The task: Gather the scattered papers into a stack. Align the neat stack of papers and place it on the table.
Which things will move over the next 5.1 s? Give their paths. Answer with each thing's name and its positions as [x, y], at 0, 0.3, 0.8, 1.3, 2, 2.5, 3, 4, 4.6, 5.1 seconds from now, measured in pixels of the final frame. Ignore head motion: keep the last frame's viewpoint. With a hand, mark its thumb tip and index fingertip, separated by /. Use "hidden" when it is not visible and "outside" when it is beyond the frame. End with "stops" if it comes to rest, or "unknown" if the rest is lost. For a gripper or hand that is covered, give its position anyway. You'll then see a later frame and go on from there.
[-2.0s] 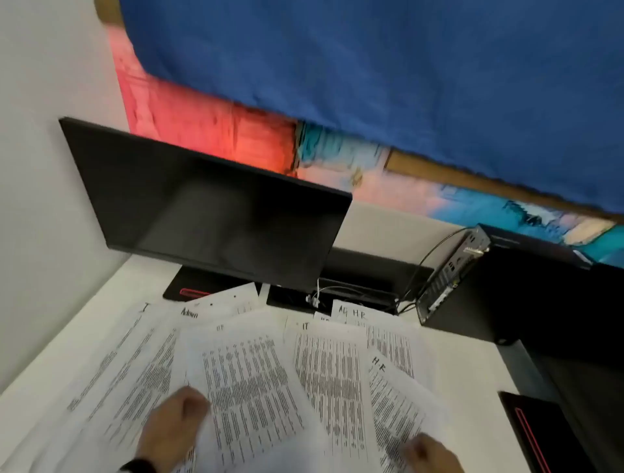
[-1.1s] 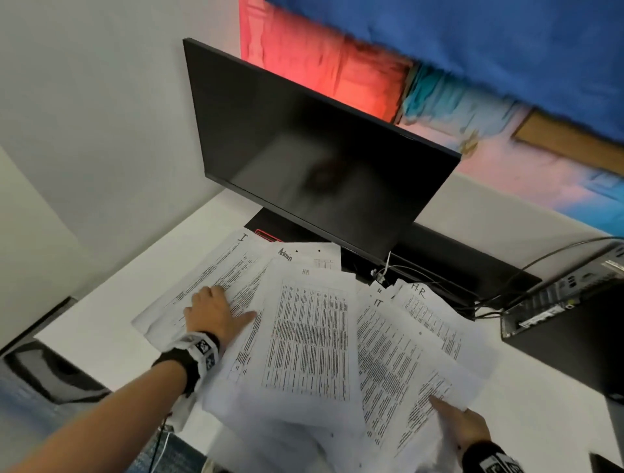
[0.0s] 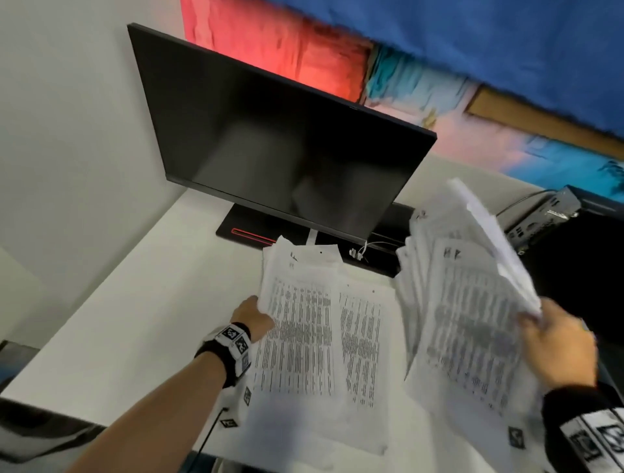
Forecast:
stack of printed white papers: [429, 336] [442, 332] [363, 358] [418, 307] [381, 274] [404, 229] [395, 251] [396, 246] [361, 277] [365, 269]
left hand: [270, 325]/[267, 312] [282, 321]/[278, 306] [335, 341]/[311, 322] [392, 323]/[386, 287] [358, 255]/[330, 217] [365, 247]/[320, 190] [366, 234]/[324, 193] [309, 246]/[307, 229] [317, 264]/[301, 247] [310, 231]/[298, 230]
right hand: [520, 315]/[525, 318] [538, 318]/[538, 327] [402, 366]/[406, 359] [453, 335]/[444, 312] [401, 301]/[406, 299] [446, 261]/[450, 245] [391, 302]/[395, 281] [464, 265]/[454, 250] [406, 309]/[412, 293] [420, 289]/[443, 261]

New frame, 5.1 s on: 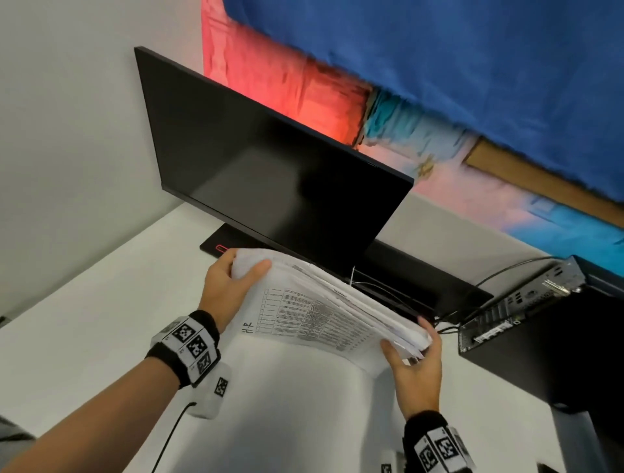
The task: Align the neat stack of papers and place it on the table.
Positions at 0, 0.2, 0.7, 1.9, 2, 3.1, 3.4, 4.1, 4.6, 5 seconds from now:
stack of printed white papers: [327, 310] [324, 311] [321, 311] [321, 310] [320, 312] [320, 311] [319, 308] [307, 304] [328, 295] [326, 306]
left hand: [267, 260]/[260, 258] [260, 245]/[259, 258] [281, 296]/[262, 266] [255, 244]/[257, 257] [256, 246]/[259, 262] [256, 244]/[260, 257] [237, 302]/[251, 280] [259, 265]/[256, 263] [265, 266]/[261, 255] [277, 290]/[266, 273]
right hand: [385, 344]/[416, 316] [391, 340]/[425, 302] [388, 339]/[387, 320] [412, 306]/[400, 315] [408, 310]/[402, 314] [397, 320]/[408, 308] [406, 321]/[409, 303] [341, 413]/[377, 322] [388, 324]/[395, 311] [372, 344]/[381, 322]

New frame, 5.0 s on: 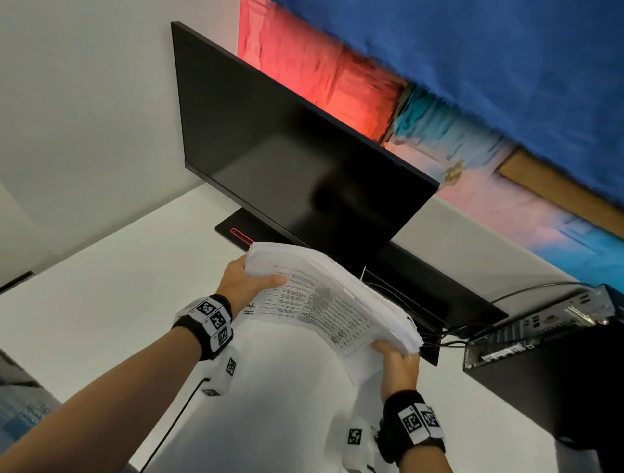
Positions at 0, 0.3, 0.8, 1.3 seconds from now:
stack of printed white papers: [331, 302] [332, 302] [285, 273] [204, 248]
left hand: [285, 279]/[276, 261] [286, 268]/[279, 265] [266, 233]/[259, 222] [158, 236]/[154, 249]
right hand: [374, 347]/[386, 326] [368, 340]/[381, 323] [331, 296]/[338, 268] [247, 273]/[241, 264]

